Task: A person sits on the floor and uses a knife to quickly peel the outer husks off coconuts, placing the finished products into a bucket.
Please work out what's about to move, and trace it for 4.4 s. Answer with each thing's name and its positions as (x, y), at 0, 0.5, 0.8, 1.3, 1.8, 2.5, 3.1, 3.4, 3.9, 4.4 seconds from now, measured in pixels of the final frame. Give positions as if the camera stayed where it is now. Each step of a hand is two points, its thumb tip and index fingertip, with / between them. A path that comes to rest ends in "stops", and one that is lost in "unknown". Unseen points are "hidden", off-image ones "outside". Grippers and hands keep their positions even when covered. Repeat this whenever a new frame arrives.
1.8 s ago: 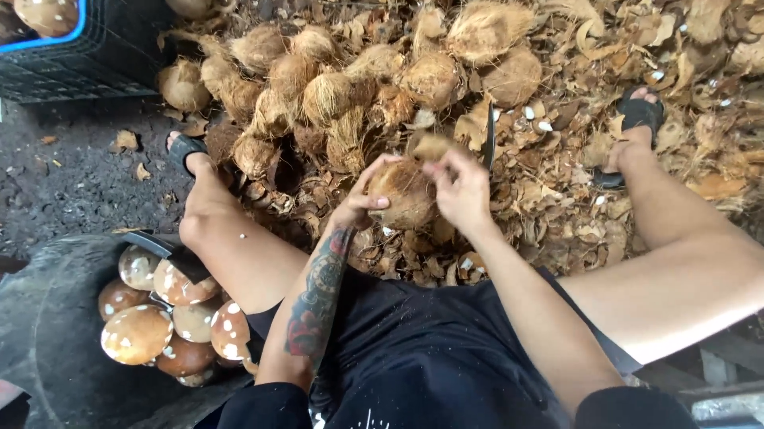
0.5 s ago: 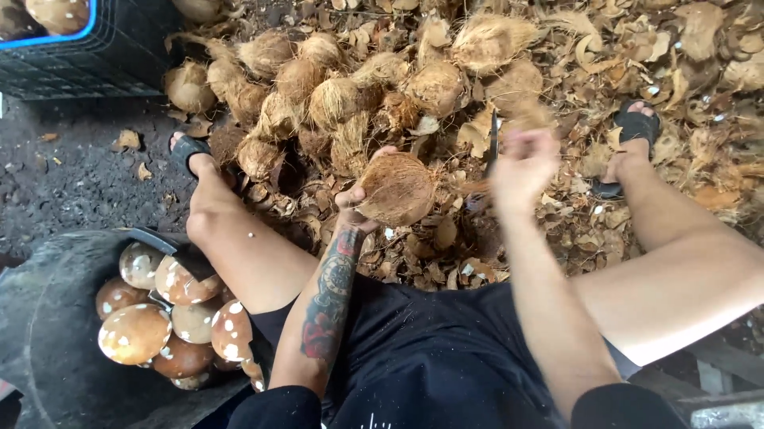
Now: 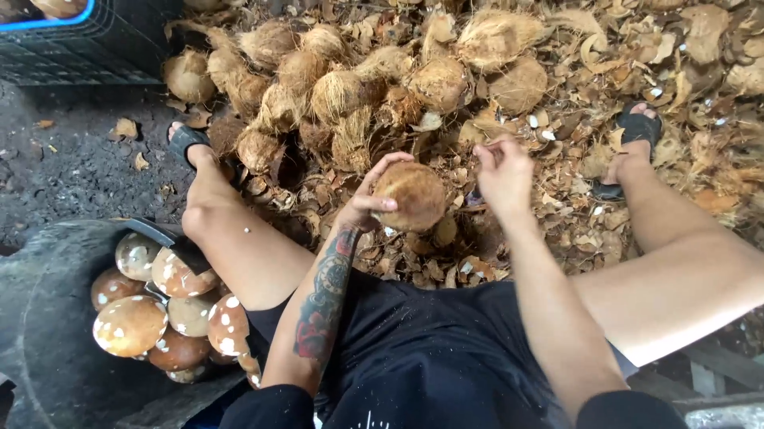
brown coconut: (409, 197) (403, 184) (392, 185) (362, 179) (390, 184) (385, 176) (391, 190) (392, 183) (391, 185) (395, 193)
long knife with a dark handle: (476, 191) (476, 191) (476, 191) (476, 191) (496, 173) (485, 202) (443, 218) (511, 198) (470, 206) (451, 217)
tuft of coconut husk fibre: (491, 130) (584, 86) (710, 88) (736, 168) hidden hidden hidden hidden hidden hidden
left hand: (399, 205)/(415, 154) (375, 181)/(399, 152) (368, 171)/(385, 170) (335, 159)/(355, 154) (361, 168)/(383, 156) (349, 158)/(375, 154) (369, 171)/(382, 164) (358, 168)/(380, 166) (362, 176)/(375, 171) (375, 178)/(377, 169)
right hand: (475, 148)/(477, 150) (565, 135)/(569, 112) (710, 125)/(759, 74) (666, 194)/(675, 168) (472, 199)/(483, 193) (504, 178)/(470, 220) (452, 223)/(451, 255) (548, 249)/(493, 265) (485, 223)/(469, 256) (471, 246)/(459, 270)

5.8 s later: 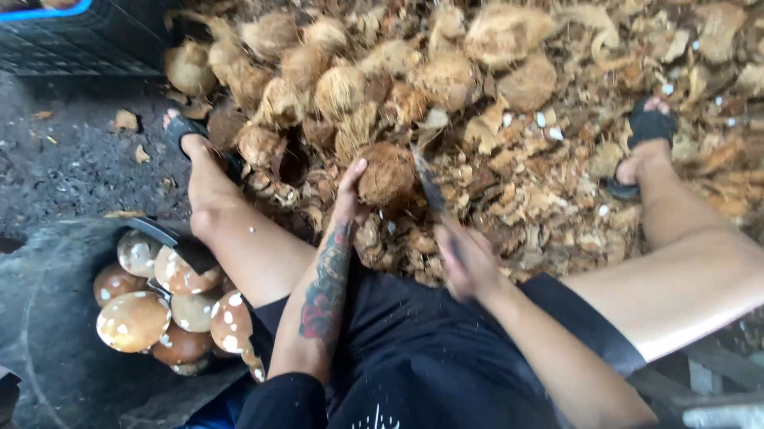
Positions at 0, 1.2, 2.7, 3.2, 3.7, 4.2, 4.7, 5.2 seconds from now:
brown coconut: (386, 174) (375, 192) (378, 181) (366, 183) (370, 181) (368, 181) (374, 185) (375, 183)
long knife with a dark handle: (436, 205) (473, 184) (422, 202) (442, 230) (434, 234) (410, 211) (432, 224) (427, 213)
left hand: (362, 166)/(364, 152) (339, 162)/(371, 163) (349, 161)/(372, 162) (322, 165)/(348, 164) (330, 168)/(354, 162) (337, 167)/(355, 163) (354, 168)/(366, 166) (345, 169)/(362, 160)
right hand: (441, 245)/(439, 253) (477, 209)/(453, 237) (430, 216)/(426, 249) (438, 209)/(435, 242) (423, 211)/(428, 260) (411, 222)/(411, 233) (439, 268)/(424, 256) (441, 191)/(428, 230)

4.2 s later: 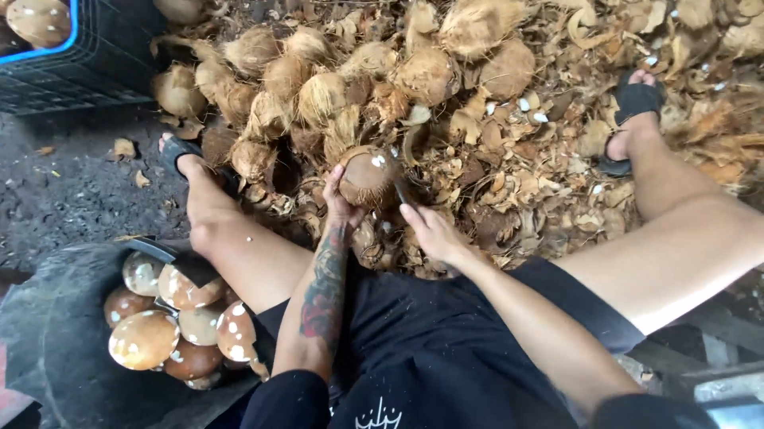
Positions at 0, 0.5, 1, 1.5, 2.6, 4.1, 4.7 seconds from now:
long knife with a dark handle: (408, 203) (429, 214) (424, 203) (436, 221) (458, 231) (410, 206) (399, 202)
left hand: (335, 165)/(353, 159) (352, 164)/(364, 162) (343, 166)/(360, 156) (336, 163)/(357, 159) (339, 166)/(357, 162) (337, 154)/(360, 152) (345, 163)/(359, 161)
right hand: (410, 213)/(412, 224) (438, 256)/(424, 246) (436, 179)/(426, 220) (436, 252)/(438, 236) (445, 266)/(429, 248) (428, 217)/(432, 245) (415, 212)/(415, 224)

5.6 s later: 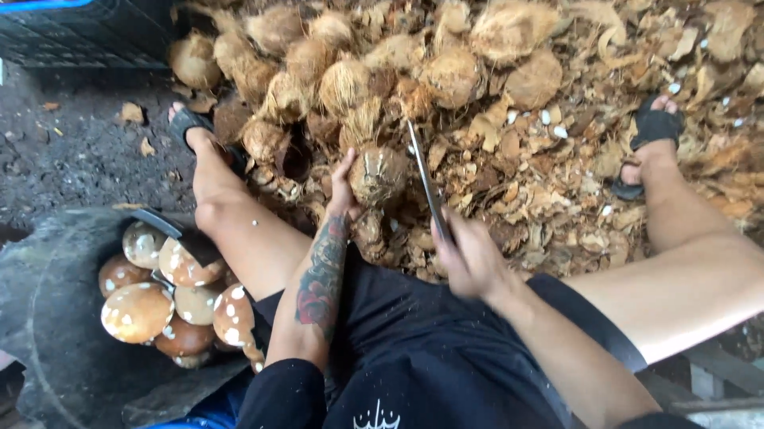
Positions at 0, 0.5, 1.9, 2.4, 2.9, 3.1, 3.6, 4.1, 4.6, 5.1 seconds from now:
brown coconut: (377, 176) (377, 184) (382, 186) (387, 177) (376, 169) (377, 174) (381, 177) (379, 171) (388, 179) (390, 168)
long knife with a dark handle: (427, 185) (415, 204) (422, 222) (462, 194) (451, 168) (445, 216) (457, 228) (449, 183) (451, 194) (445, 209)
left hand: (349, 150)/(373, 153) (354, 155)/(373, 156) (371, 157)/(383, 161) (357, 155)/(381, 153) (343, 155)/(363, 152) (350, 157)/(370, 151) (360, 157)/(376, 155) (354, 153)/(373, 147) (348, 149)/(384, 132) (356, 155)/(375, 152)
right hand: (436, 245)/(431, 241) (423, 213)/(426, 245) (430, 235)/(440, 252) (483, 230)/(450, 256) (453, 211)/(455, 245) (449, 267)/(436, 249) (443, 246)/(451, 256) (450, 242)/(447, 252) (447, 199)/(451, 237) (440, 203)/(438, 233)

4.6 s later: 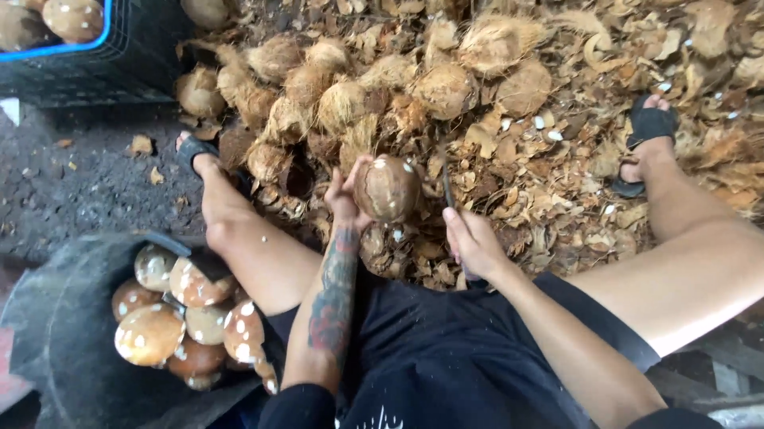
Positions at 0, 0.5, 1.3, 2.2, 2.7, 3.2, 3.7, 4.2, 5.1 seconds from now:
long knife with a dark handle: (450, 200) (446, 216) (426, 219) (446, 181) (418, 208) (427, 205) (415, 197) (424, 218) (445, 177)
left hand: (347, 161)/(383, 143) (356, 166)/(375, 163) (365, 165)/(384, 162) (349, 159)/(372, 161) (357, 164)/(378, 164) (355, 162)/(378, 164) (352, 162)/(372, 163) (357, 160)/(378, 167) (364, 164)/(381, 168)
right hand: (447, 206)/(453, 243) (440, 210)/(441, 240) (413, 252)/(422, 218) (446, 218)/(448, 233) (420, 223)/(427, 240) (428, 222)/(437, 239) (440, 210)/(441, 254) (435, 265)/(434, 232) (450, 219)/(450, 239)

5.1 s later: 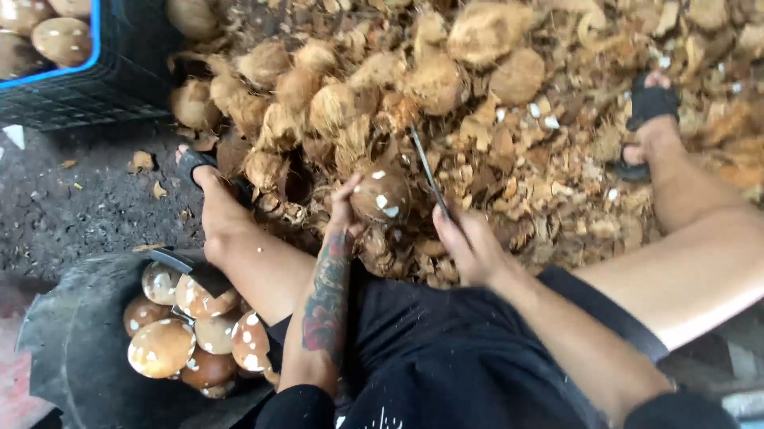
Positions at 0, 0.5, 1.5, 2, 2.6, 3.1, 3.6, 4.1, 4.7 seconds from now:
brown coconut: (380, 195) (379, 195) (372, 188) (377, 195) (372, 191) (379, 194) (376, 191) (370, 197) (362, 191)
long knife with a dark handle: (431, 179) (428, 182) (458, 254) (429, 224) (401, 208) (406, 207) (424, 223) (448, 244) (395, 201)
right hand: (439, 220)/(441, 240) (438, 220)/(442, 235) (443, 238)/(432, 256) (428, 254)/(426, 219) (428, 220)/(431, 248) (405, 225)/(417, 235) (442, 263)/(427, 250) (444, 277)/(434, 247) (427, 217)/(420, 239)

